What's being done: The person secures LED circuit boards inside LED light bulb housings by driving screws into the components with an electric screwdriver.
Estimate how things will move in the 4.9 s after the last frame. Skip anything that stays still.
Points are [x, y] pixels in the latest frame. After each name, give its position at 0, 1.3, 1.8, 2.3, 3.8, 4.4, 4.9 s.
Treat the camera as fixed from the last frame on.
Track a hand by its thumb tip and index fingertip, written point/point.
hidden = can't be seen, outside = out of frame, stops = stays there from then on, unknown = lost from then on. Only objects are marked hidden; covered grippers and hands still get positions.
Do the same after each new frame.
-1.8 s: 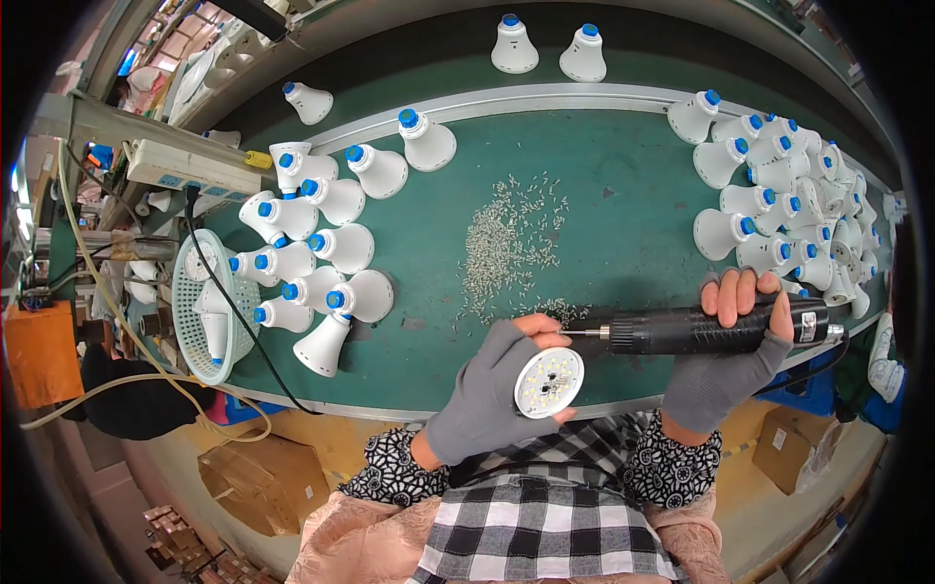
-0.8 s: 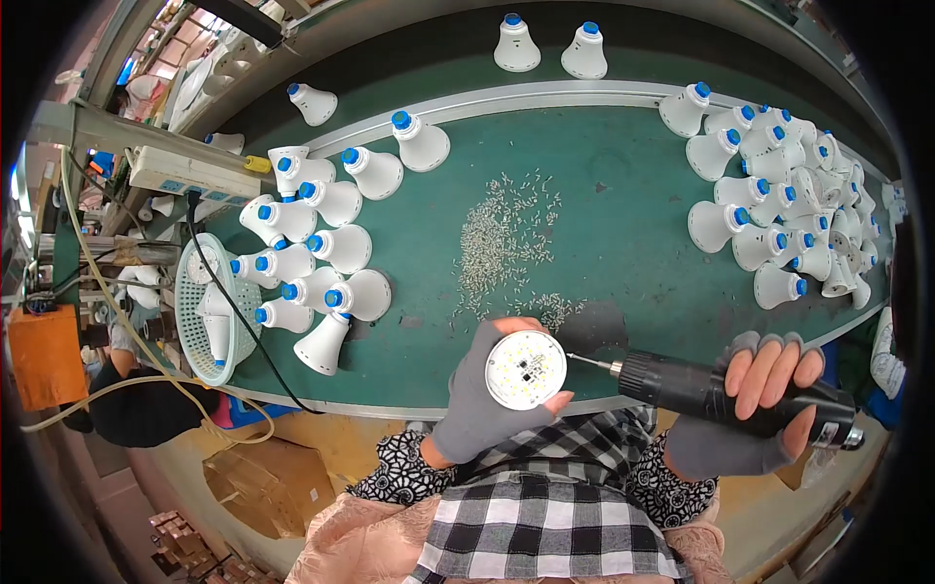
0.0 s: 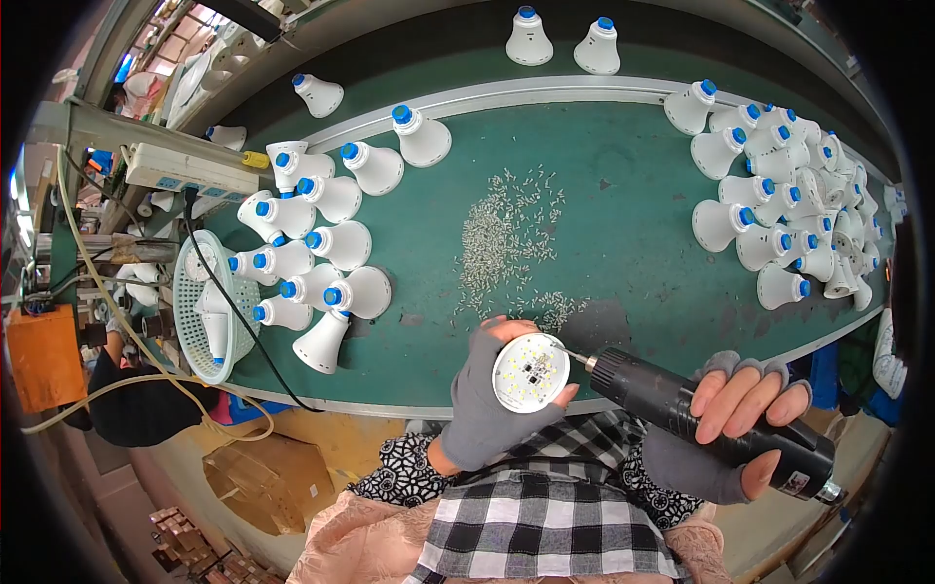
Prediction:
black electric screwdriver: [704, 419] [730, 419] [735, 357] [700, 348] [707, 345] stops
white LED bulb housing: [530, 372] [536, 368] [513, 350] [525, 357] hidden hidden hidden
white LED bulb housing: [598, 48] [598, 48] [598, 48] [598, 48] [616, 50] [488, 131] [488, 131]
white LED bulb housing: [529, 38] [529, 38] [529, 38] [529, 38] [529, 38] [529, 38] [630, 27]
left hand: [568, 389]/[529, 332] [572, 392]/[535, 327] [555, 392]/[516, 304] [562, 385]/[513, 300] [611, 43]/[620, 33] [554, 51]/[590, 19] [581, 65]/[562, 35]
right hand: [779, 472]/[785, 411] [789, 465]/[803, 411] [820, 338]/[807, 321] [760, 311]/[745, 308] [724, 322]/[714, 315] stops

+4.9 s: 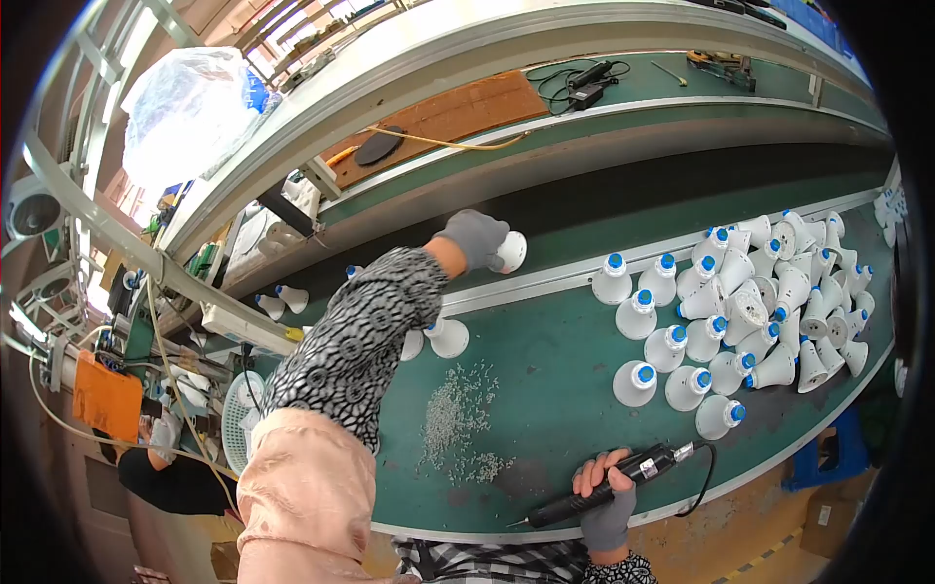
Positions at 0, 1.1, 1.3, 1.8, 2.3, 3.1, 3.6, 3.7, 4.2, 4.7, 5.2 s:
black electric screwdriver: [602, 489] [537, 508] [536, 504] [529, 497] [552, 464] [553, 465] [561, 487] [563, 490] [560, 496] [557, 502] [569, 524]
white LED bulb housing: [507, 251] [471, 513] [472, 515] [467, 516] [419, 484] [435, 504] [455, 519] [453, 520] [453, 528] [454, 530] [446, 519]
left hand: [506, 273]/[494, 247] [477, 544]/[478, 483] [482, 548]/[482, 488] [476, 551]/[480, 489] [420, 503]/[439, 469] [451, 526]/[444, 484] [467, 537]/[466, 497] [466, 542]/[465, 497] [468, 557]/[470, 504] [469, 559]/[471, 506] [468, 549]/[462, 496]
right hand: [612, 472]/[613, 465] [499, 518]/[509, 492] [496, 517]/[508, 491] [498, 509]/[511, 487] [581, 446]/[588, 437] [597, 432]/[591, 433] [612, 457]/[605, 450] [616, 464]/[608, 455] unknown

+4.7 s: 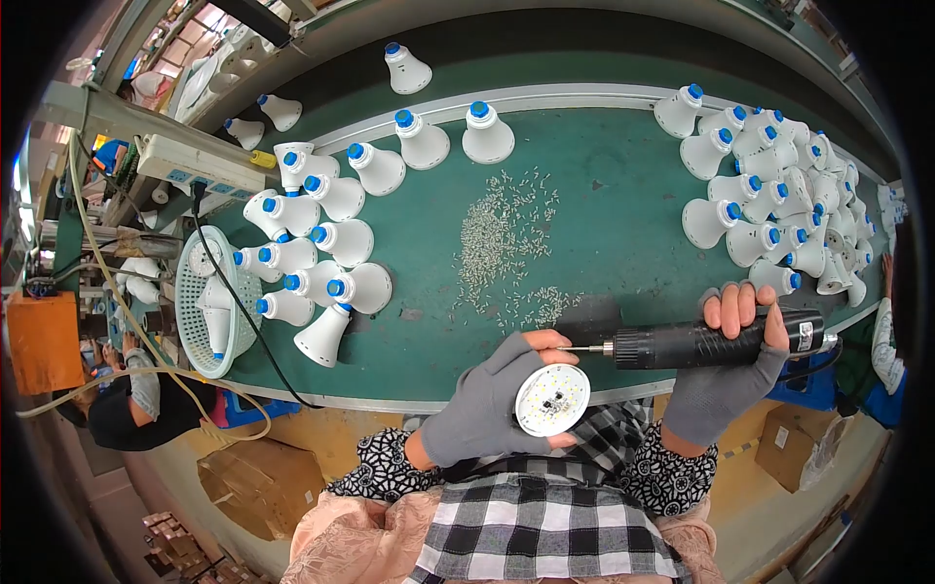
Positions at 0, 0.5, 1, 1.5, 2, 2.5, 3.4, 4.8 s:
black electric screwdriver: [707, 343] [730, 370] [714, 424] [701, 433] [699, 428] [698, 428] [667, 275] [701, 320]
white LED bulb housing: [552, 400] [537, 386] [527, 374] [529, 378] [533, 380] [534, 379] [466, 333] [542, 364]
left hand: [570, 440]/[574, 361] [570, 425]/[556, 348] [562, 402]/[532, 335] [562, 401]/[539, 344] [562, 398]/[542, 345] [563, 398]/[542, 342] [453, 343]/[501, 316] [564, 401]/[558, 325]
right hand: [779, 314]/[769, 298] [806, 363]/[798, 340] [777, 447]/[782, 413] [754, 457]/[766, 422] [748, 468]/[766, 416] [732, 467]/[751, 418] [704, 247]/[704, 238] [778, 295]/[764, 282]

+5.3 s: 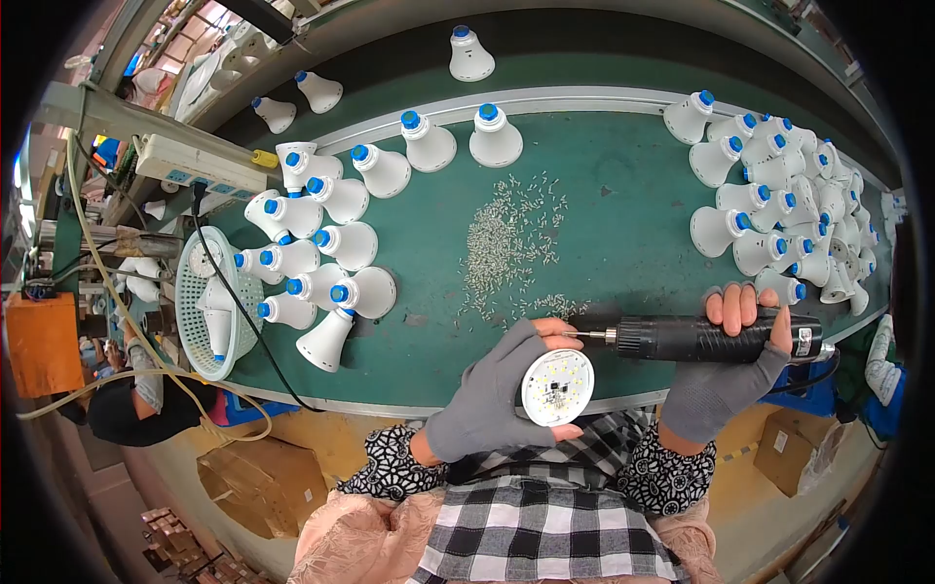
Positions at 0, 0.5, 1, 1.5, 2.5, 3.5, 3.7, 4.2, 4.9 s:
black electric screwdriver: [709, 339] [713, 342] [716, 347] [724, 354] [725, 373] [725, 395] [721, 406] [711, 414] [723, 407]
left hand: [574, 431]/[579, 348] [575, 431]/[578, 347] [577, 417]/[580, 345] [575, 425]/[573, 340] [568, 397]/[564, 346] [573, 404]/[563, 343] unknown
right hand: [785, 314]/[772, 301] [791, 318]/[777, 303] [790, 323]/[778, 306] [802, 343]/[789, 319] [800, 354]/[788, 331] [801, 404]/[795, 359] [794, 426]/[794, 374] [770, 459]/[778, 399] [756, 434]/[769, 382]

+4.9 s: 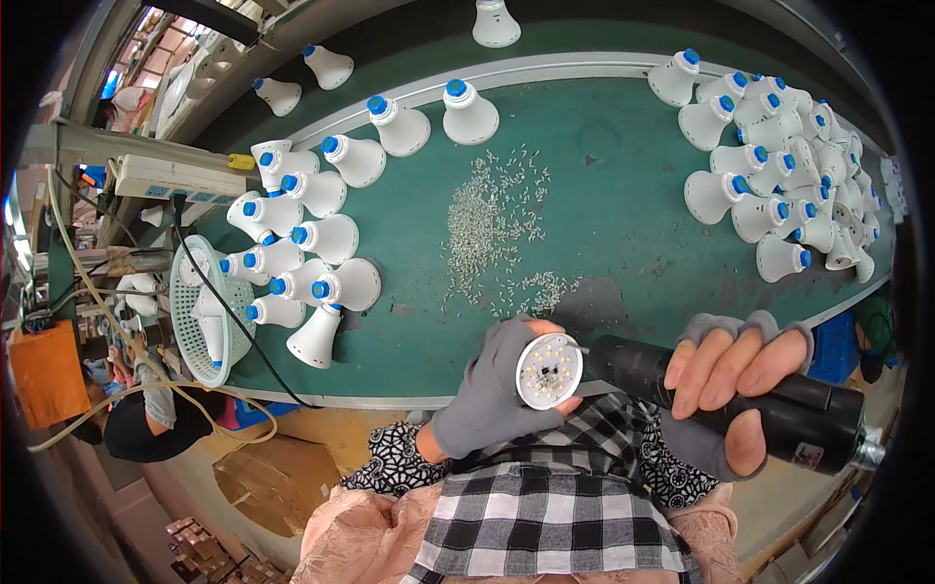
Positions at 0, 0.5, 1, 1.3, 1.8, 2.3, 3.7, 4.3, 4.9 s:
black electric screwdriver: [723, 399] [705, 298] [705, 291] [711, 293] [728, 330] [727, 334] [736, 344] [742, 375] [734, 392]
white LED bulb housing: [548, 371] [472, 327] [488, 334] [513, 345] [565, 383] [564, 385] [568, 387] [555, 377] [559, 382]
left hand: [570, 403]/[554, 333] [475, 355]/[500, 304] [511, 373]/[502, 305] [542, 389]/[530, 310] [574, 420]/[586, 344] [574, 418]/[585, 344] [576, 423]/[586, 349] [572, 428]/[573, 346] [583, 427]/[577, 349]
right hand: [761, 433]/[776, 369] [770, 271]/[755, 259] [751, 259]/[746, 250] [770, 267]/[756, 253] [808, 299]/[791, 282] [809, 305]/[791, 287] [814, 324]/[799, 298] [828, 372]/[813, 333] [810, 406]/[799, 349]

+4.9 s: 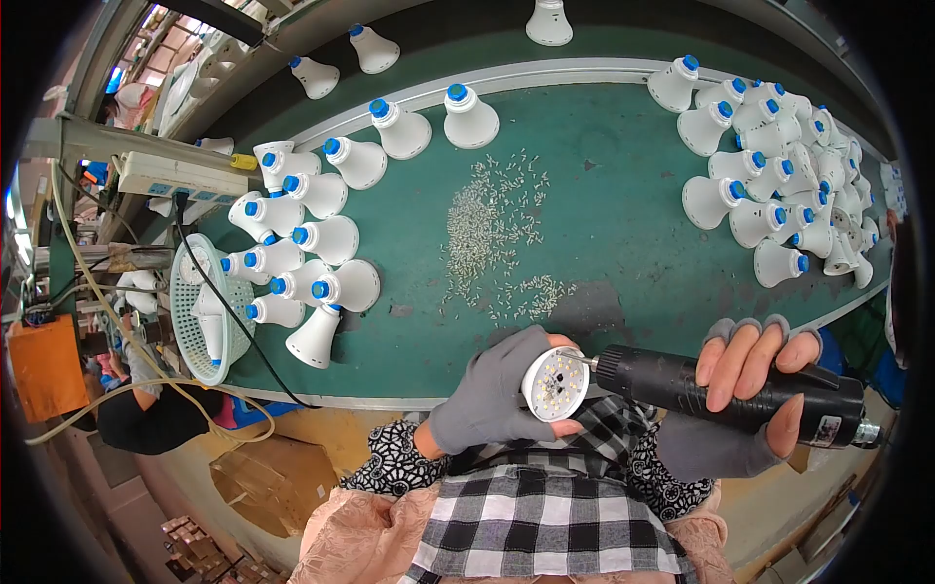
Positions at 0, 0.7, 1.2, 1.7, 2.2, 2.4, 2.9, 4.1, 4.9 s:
black electric screwdriver: [728, 394] [734, 398] [777, 374] [723, 375] [725, 360] [728, 356] [721, 356] [670, 369] [682, 232]
white LED bulb housing: [555, 384] [559, 390] [554, 380] [622, 308] [838, 159] [833, 137] hidden hidden hidden
white LED bulb housing: [548, 22] [548, 22] [548, 22] [548, 22] [548, 22] [548, 22] outside [518, 369] [495, 337]
left hand: [578, 429]/[573, 352] [580, 439]/[572, 359] [576, 438]/[573, 345] [651, 378]/[651, 260] [845, 191]/[830, 128] [820, 129]/[820, 90] [540, 50]/[540, 41] [551, 418]/[526, 319] [531, 370]/[501, 303]
right hand: [804, 407]/[793, 352] [781, 413]/[777, 365] [868, 369]/[851, 332] [767, 335]/[753, 335] [748, 341]/[734, 331] [747, 343]/[732, 329] [749, 336]/[730, 324] [641, 364]/[643, 332] [707, 196]/[702, 192]

